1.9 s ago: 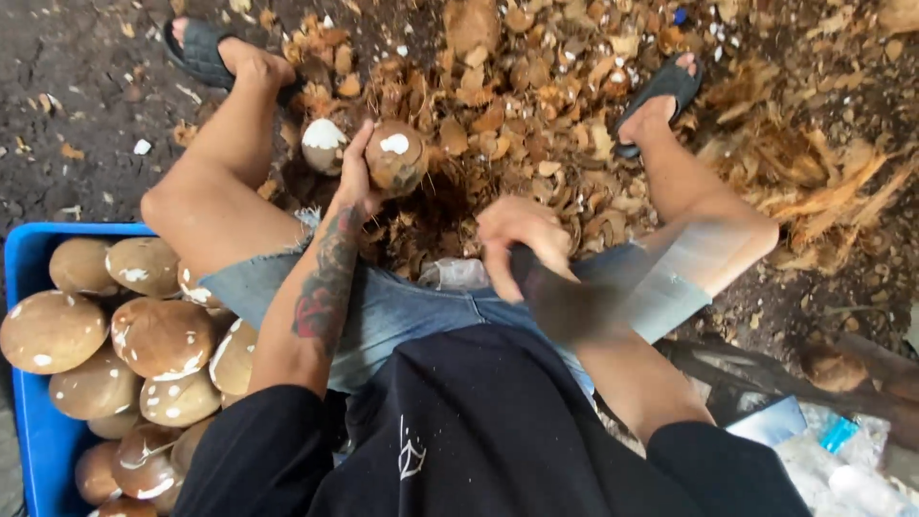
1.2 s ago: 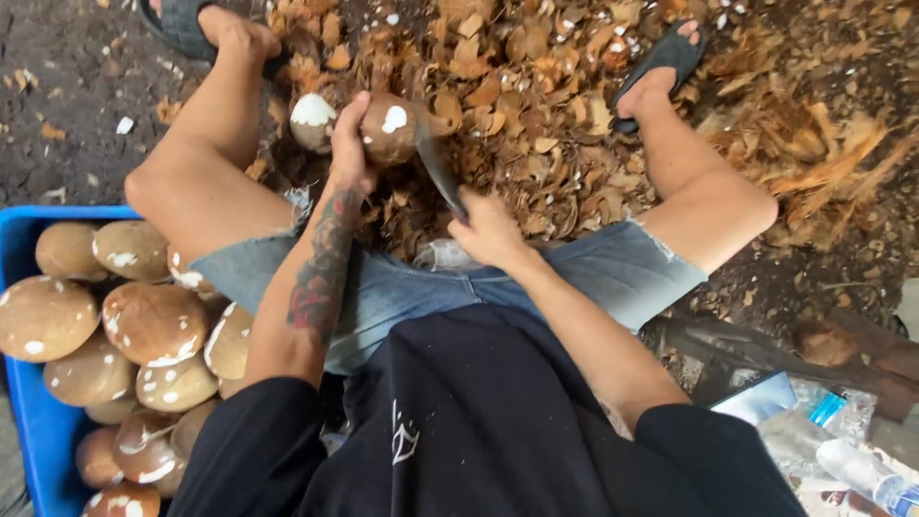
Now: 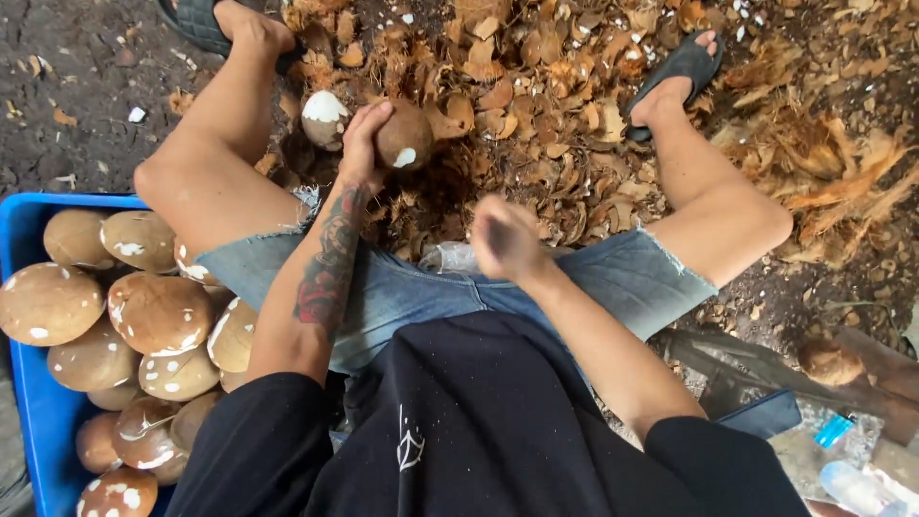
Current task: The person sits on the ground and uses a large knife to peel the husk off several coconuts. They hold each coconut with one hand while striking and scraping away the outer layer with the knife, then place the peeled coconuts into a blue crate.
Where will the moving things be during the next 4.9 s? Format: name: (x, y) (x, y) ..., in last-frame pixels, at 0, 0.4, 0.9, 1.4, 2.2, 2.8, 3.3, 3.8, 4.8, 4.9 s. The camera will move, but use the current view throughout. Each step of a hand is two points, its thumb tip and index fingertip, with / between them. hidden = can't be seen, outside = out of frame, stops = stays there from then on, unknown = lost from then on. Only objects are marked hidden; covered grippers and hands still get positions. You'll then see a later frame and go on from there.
large curved knife: (498, 233) (482, 162) (459, 184) (467, 173) (504, 139) (456, 191) (552, 216) (462, 185) (507, 193) (511, 143)
brown coconut with small white spots: (404, 136) (399, 121) (402, 145) (379, 129) (383, 133) (389, 136) (381, 139) (382, 141) (394, 164) (383, 151)
left hand: (397, 102)/(388, 98) (367, 111)/(377, 86) (411, 106)/(405, 116) (350, 119)/(373, 104) (351, 111)/(369, 101) (357, 116)/(369, 105) (345, 117)/(369, 111) (366, 108)/(369, 100) (357, 119)/(382, 103) (370, 120)/(388, 117)
right hand: (477, 242)/(476, 246) (460, 227)/(465, 221) (481, 232)/(483, 238) (450, 225)/(454, 226) (472, 229)/(480, 230) (451, 250)/(454, 240) (473, 232)/(474, 240) (450, 258)/(454, 252) (491, 235)/(499, 243) (488, 232)/(494, 234)

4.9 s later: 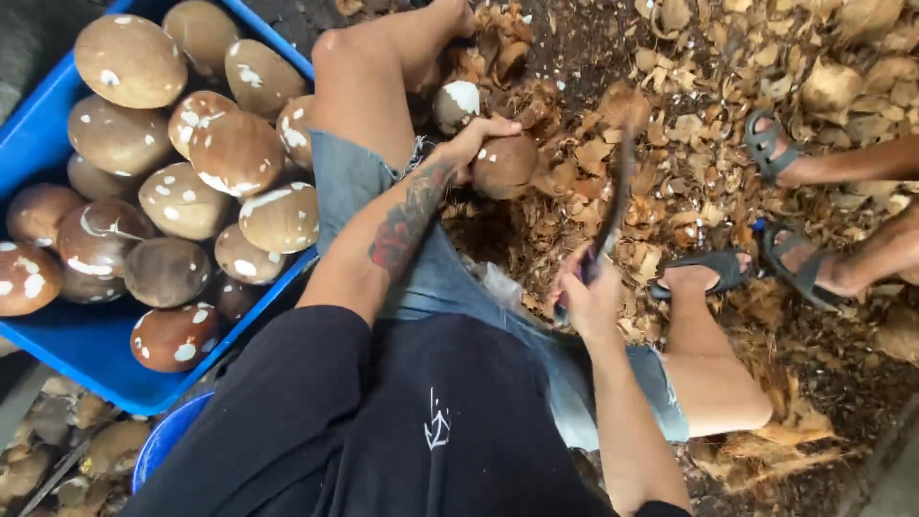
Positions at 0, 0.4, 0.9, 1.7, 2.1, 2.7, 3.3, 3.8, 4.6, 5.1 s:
large curved knife: (609, 230) (565, 271) (553, 264) (576, 219) (561, 224) (463, 292) hidden hidden (561, 230) (598, 196)
brown coconut with small white spots: (503, 164) (508, 189) (510, 162) (516, 152) (429, 134) (79, 304) (120, 309) (99, 314) (97, 326) (97, 326)
left hand: (518, 136)/(522, 143) (520, 144)/(533, 152) (513, 133)/(522, 140) (514, 110)/(531, 120) (357, 65)/(370, 49) (96, 312)/(7, 317) (99, 329)/(104, 323) (48, 275)/(32, 264) (309, 25)/(311, 15) (463, 40)/(461, 51)
right hand: (558, 283)/(564, 288) (551, 295)/(551, 298) (535, 290)/(530, 293) (552, 250)/(560, 250) (546, 254)/(560, 262) (260, 119)/(249, 120) (217, 267)/(208, 264) (176, 222)/(164, 228) (529, 266)/(537, 260) (567, 216)/(570, 200)

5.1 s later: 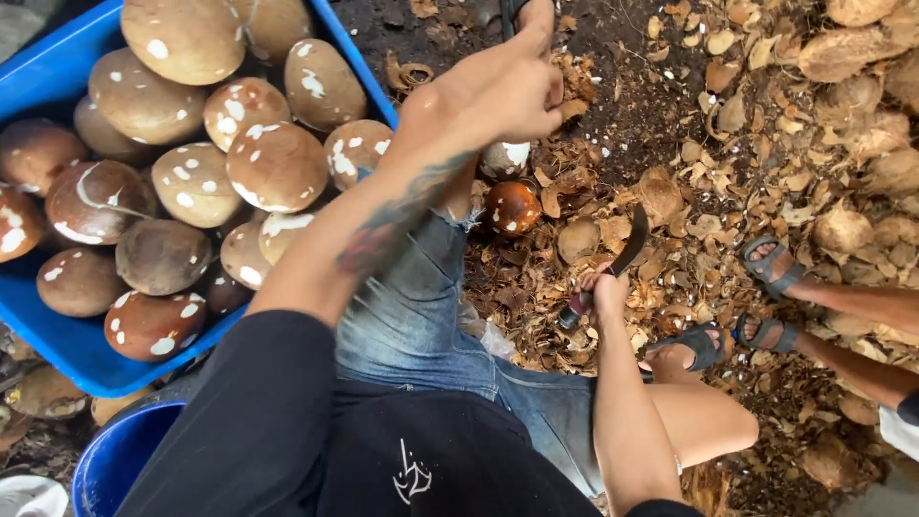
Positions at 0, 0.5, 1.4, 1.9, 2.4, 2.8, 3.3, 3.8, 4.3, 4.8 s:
large curved knife: (617, 266) (618, 274) (609, 271) (617, 287) (550, 309) (547, 309) (571, 307) (521, 290) (574, 326) (523, 282)
half-white peeled coconut: (505, 158) (520, 141) (518, 241) (547, 249) (580, 274) (564, 267) (572, 273) (563, 278) (570, 289) (553, 274)
left hand: (556, 106)/(552, 119) (530, 165)/(520, 125) (494, 186)/(497, 106) (571, 216)/(566, 237) (598, 245)/(586, 258) (585, 241)/(582, 248) (588, 249)/(588, 254) (580, 258)/(575, 251) (586, 263)/(591, 275) (562, 257)/(563, 248)
right hand: (588, 285)/(596, 272) (580, 291)/(597, 276) (614, 262)/(585, 288) (577, 309)/(587, 303) (554, 351)/(554, 346) (558, 355)/(563, 350) (568, 343)/(574, 345) (533, 327)/(543, 319) (576, 332)/(572, 323) (533, 316)/(546, 312)

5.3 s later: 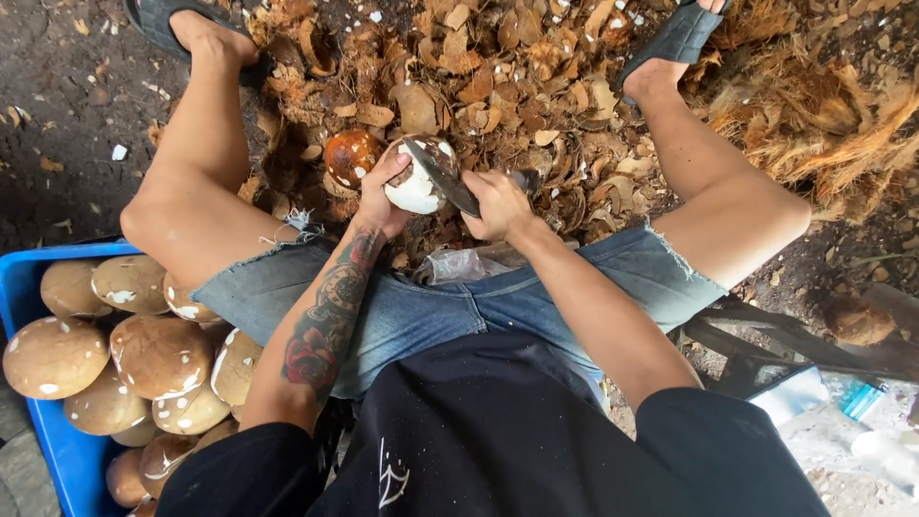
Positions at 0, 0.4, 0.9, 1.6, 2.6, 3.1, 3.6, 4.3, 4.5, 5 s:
large curved knife: (452, 187) (498, 146) (477, 201) (493, 174) (558, 153) (591, 115) (581, 104) (712, 110) (547, 196) (535, 206)
half-white peeled coconut: (421, 175) (425, 179) (435, 188) (438, 157) (395, 145) (409, 178) stops
fibrous tan coconut: outside outside outside outside outside outside (446, 3) (407, 93) (412, 119) (414, 117)
tuft of coconut husk: hidden hidden hidden hidden hidden hidden hidden (470, 90) (469, 121) (469, 112)
left hand: (409, 161)/(421, 140) (409, 168)/(424, 144) (437, 177)/(444, 145) (439, 130)/(428, 140) (430, 141)/(399, 110) (473, 22)/outside (467, 12)/outside (355, 48)/(391, 49) (364, 96)/(393, 88) (362, 101)/(384, 83)
right hand: (465, 208)/(469, 199) (498, 181)/(499, 177) (464, 225)/(486, 206) (486, 188)/(494, 173) (546, 142)/(549, 145) (573, 116)/(573, 122) (557, 115)/(558, 119) (556, 179)/(565, 175) (499, 227)/(501, 228) (495, 232)/(489, 246)

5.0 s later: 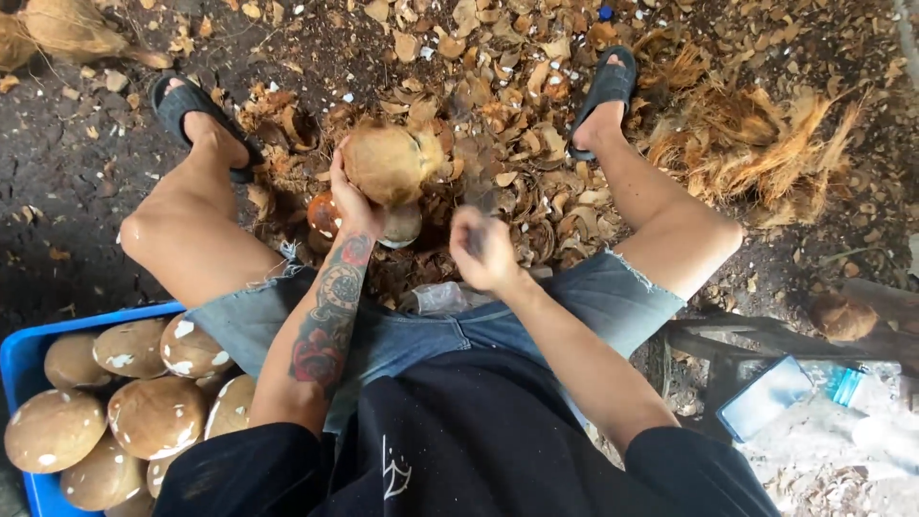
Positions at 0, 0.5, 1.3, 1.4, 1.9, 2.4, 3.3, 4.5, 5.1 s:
large curved knife: (478, 208) (499, 162) (505, 149) (505, 149) (505, 149) (505, 149) (505, 149) (457, 214) (451, 196)
fibrous tan coconut: (385, 164) (387, 169) (414, 210) (418, 208) (408, 183) (464, 143) (450, 139) (400, 167) (401, 163)
tuft of coconut husk: (429, 152) (461, 216) (435, 227) (432, 228) (405, 239) (630, 84) hidden hidden hidden
left hand: (336, 153)/(354, 137) (344, 149)/(379, 148) (394, 166)/(420, 169) (393, 176)/(419, 172) (367, 150)/(392, 147) (442, 116)/(479, 116) (439, 81)/(486, 102) (381, 117)/(396, 130) (371, 131)/(403, 137)
right hand: (457, 243)/(452, 255) (477, 208)/(491, 193) (466, 129)/(452, 119) (482, 132)/(482, 112) (428, 218)/(422, 174) (604, 104)/(599, 109) (567, 167)/(582, 122) (454, 270)/(464, 296) (462, 266)/(472, 272)

